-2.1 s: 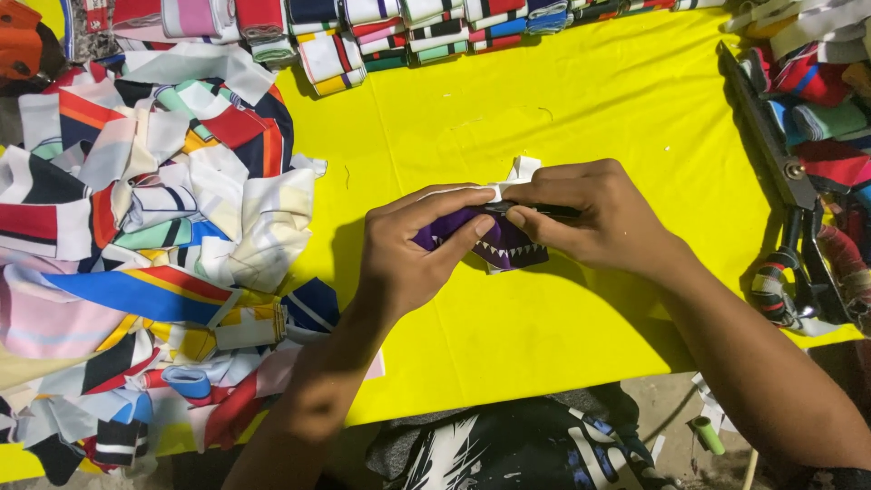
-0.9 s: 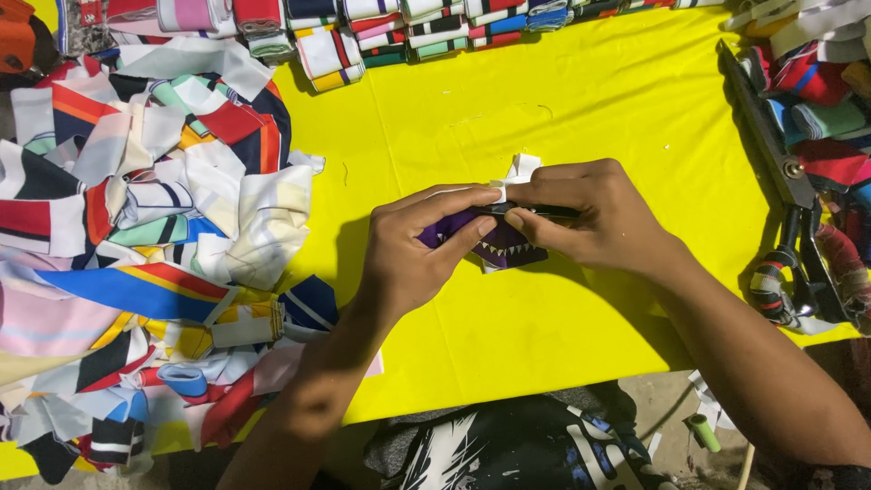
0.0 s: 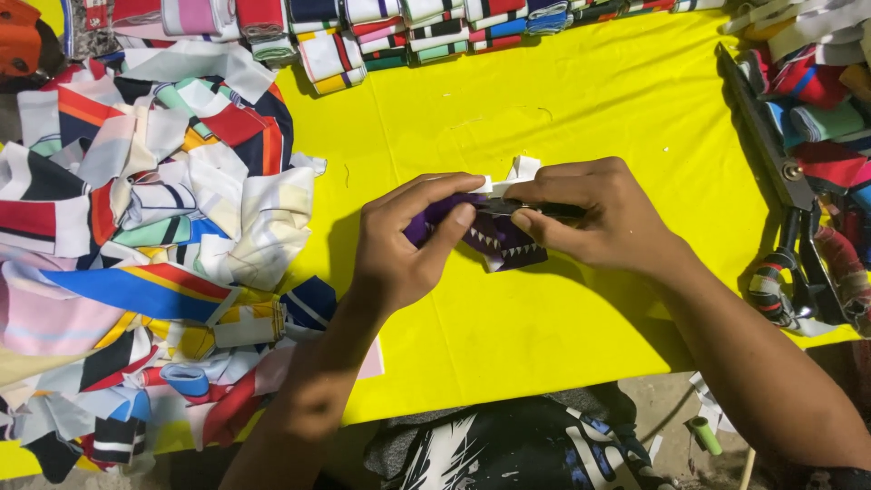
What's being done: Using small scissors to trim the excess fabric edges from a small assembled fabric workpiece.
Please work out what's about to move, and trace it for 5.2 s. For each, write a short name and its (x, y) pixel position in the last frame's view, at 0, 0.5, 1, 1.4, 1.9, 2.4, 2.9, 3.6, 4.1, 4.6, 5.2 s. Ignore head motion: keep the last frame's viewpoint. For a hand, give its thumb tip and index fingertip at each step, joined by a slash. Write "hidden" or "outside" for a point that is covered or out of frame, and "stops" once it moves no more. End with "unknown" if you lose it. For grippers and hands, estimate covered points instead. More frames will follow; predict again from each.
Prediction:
small black thread snips: (523, 206) (547, 192) (534, 198) (540, 196) (536, 193) (534, 195) (528, 205) (523, 201) (532, 193) (528, 191) (537, 193)
left hand: (467, 210)/(481, 185) (472, 227)/(478, 217) (478, 222)/(452, 230) (468, 214)/(469, 206) (470, 223)/(478, 211) (468, 221)/(485, 218) (470, 224)/(484, 212) stops
right hand: (517, 211)/(496, 200) (506, 221)/(498, 177) (511, 215)/(512, 204) (522, 214)/(518, 206) (515, 210)/(506, 204) (513, 214)/(504, 208) (512, 219)/(500, 214) (512, 222)/(502, 220) (513, 211)/(504, 209) (513, 208)/(501, 204) (512, 206)/(503, 194)

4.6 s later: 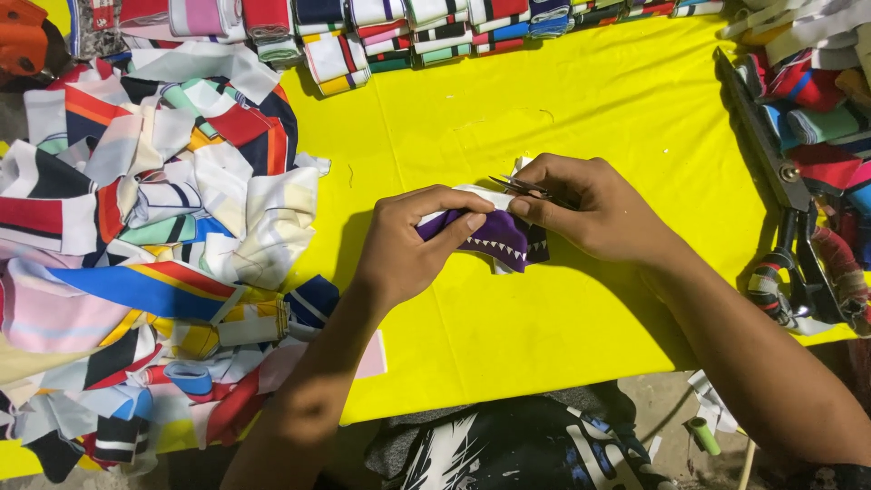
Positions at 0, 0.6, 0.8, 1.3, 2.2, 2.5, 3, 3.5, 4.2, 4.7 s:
small black thread snips: (532, 191) (540, 193) (549, 186) (524, 208) (525, 203) stops
left hand: (478, 214)/(489, 207) (480, 221)/(491, 210) (482, 224)/(491, 214) (472, 215)/(476, 191) (478, 216)/(479, 190) (480, 215)/(481, 189) (484, 218)/(488, 189) stops
right hand: (517, 208)/(505, 203) (516, 205)/(506, 194) (523, 188)/(519, 174) (524, 213)/(506, 210) (522, 208)/(502, 207) (520, 205)/(502, 203) (517, 205)/(493, 201) stops

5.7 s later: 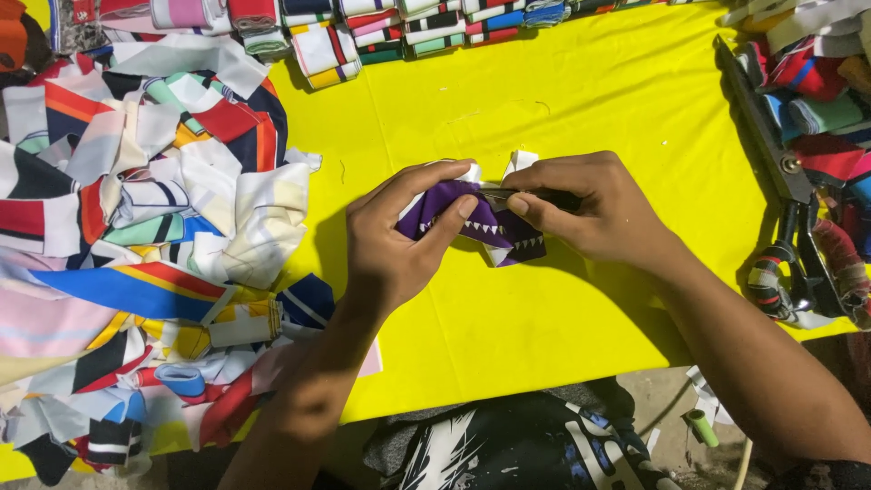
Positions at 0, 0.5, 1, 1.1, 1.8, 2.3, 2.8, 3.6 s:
left hand: (471, 205)/(466, 170) (465, 202)/(468, 179) (475, 211)/(478, 183) (478, 211)/(482, 183) stops

